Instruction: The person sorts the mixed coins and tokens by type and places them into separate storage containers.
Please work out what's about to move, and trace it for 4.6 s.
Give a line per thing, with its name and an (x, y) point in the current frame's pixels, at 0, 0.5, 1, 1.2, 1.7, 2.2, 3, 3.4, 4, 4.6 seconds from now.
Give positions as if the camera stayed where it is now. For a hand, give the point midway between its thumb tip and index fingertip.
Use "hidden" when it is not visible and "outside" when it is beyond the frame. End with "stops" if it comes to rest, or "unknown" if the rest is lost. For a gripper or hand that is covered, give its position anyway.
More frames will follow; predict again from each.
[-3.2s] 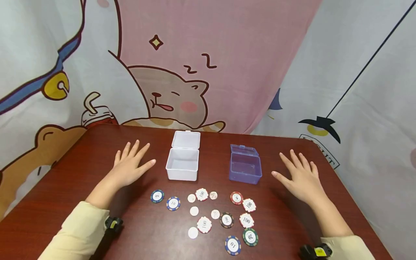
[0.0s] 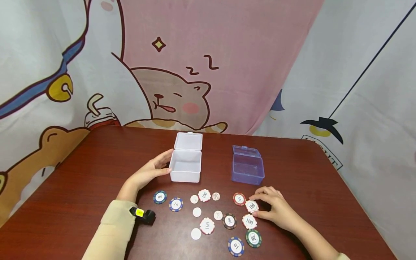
white 100 poker chip with red edge marks: (252, 207) (252, 206) (253, 204) (250, 203) (243, 198) (231, 191) (214, 179) (206, 172) (196, 164) (191, 161)
right hand: (255, 208) (255, 208) (255, 206) (253, 205) (246, 201) (234, 194) (217, 182) (209, 174) (200, 166) (194, 162)

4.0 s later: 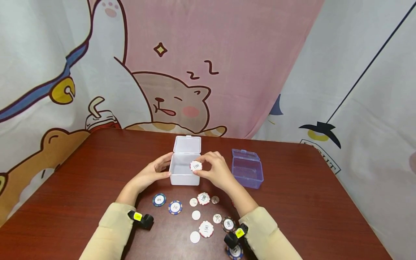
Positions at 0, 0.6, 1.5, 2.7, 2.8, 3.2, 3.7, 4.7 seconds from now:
right hand: (199, 168) (193, 165) (193, 165) (181, 190) (179, 194) (175, 205) (175, 210) (176, 211)

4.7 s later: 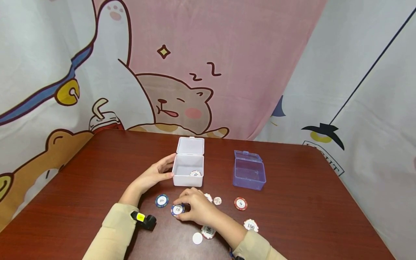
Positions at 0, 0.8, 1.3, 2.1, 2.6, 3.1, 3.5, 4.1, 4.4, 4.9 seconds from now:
blue 10 poker chip: (177, 209) (180, 202) (187, 188) (192, 168) (192, 166) (193, 166) (192, 172) stops
right hand: (179, 212) (181, 204) (188, 190) (194, 170) (195, 167) (195, 167) (195, 166) (195, 169) (190, 177) (178, 190)

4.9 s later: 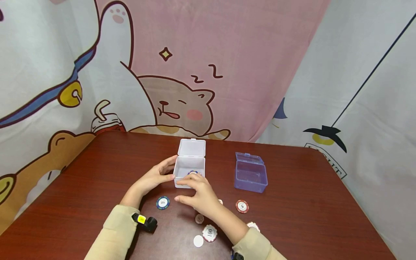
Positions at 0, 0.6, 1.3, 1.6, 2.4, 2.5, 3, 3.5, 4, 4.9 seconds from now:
teal-blue 50 poker chip: (162, 203) (162, 203) (163, 203) (163, 203) (164, 206) (164, 206) (164, 207) (166, 200) (173, 189) (187, 171)
right hand: (180, 192) (171, 202) (166, 205) (165, 205) (166, 209) (166, 209) (166, 209) (168, 202) (176, 190) (189, 173)

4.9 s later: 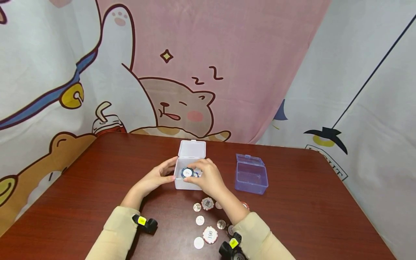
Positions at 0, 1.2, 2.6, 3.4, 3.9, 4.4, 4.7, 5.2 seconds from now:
right hand: (190, 174) (195, 168) (196, 164) (200, 184) (204, 195) (207, 204) stops

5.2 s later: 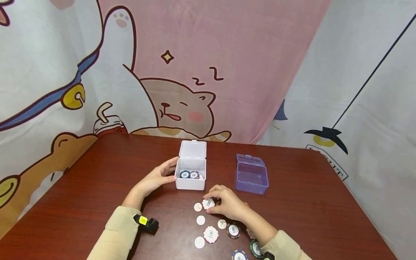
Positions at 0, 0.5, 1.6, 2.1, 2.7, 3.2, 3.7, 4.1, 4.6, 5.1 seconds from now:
white 100 poker chip with red edge marks: (209, 204) (209, 199) (201, 173) (198, 168) (195, 166) (195, 167) (198, 176) stops
right hand: (208, 206) (209, 201) (202, 175) (199, 169) (197, 167) (195, 167) (196, 167) (196, 167) (200, 172) (206, 182)

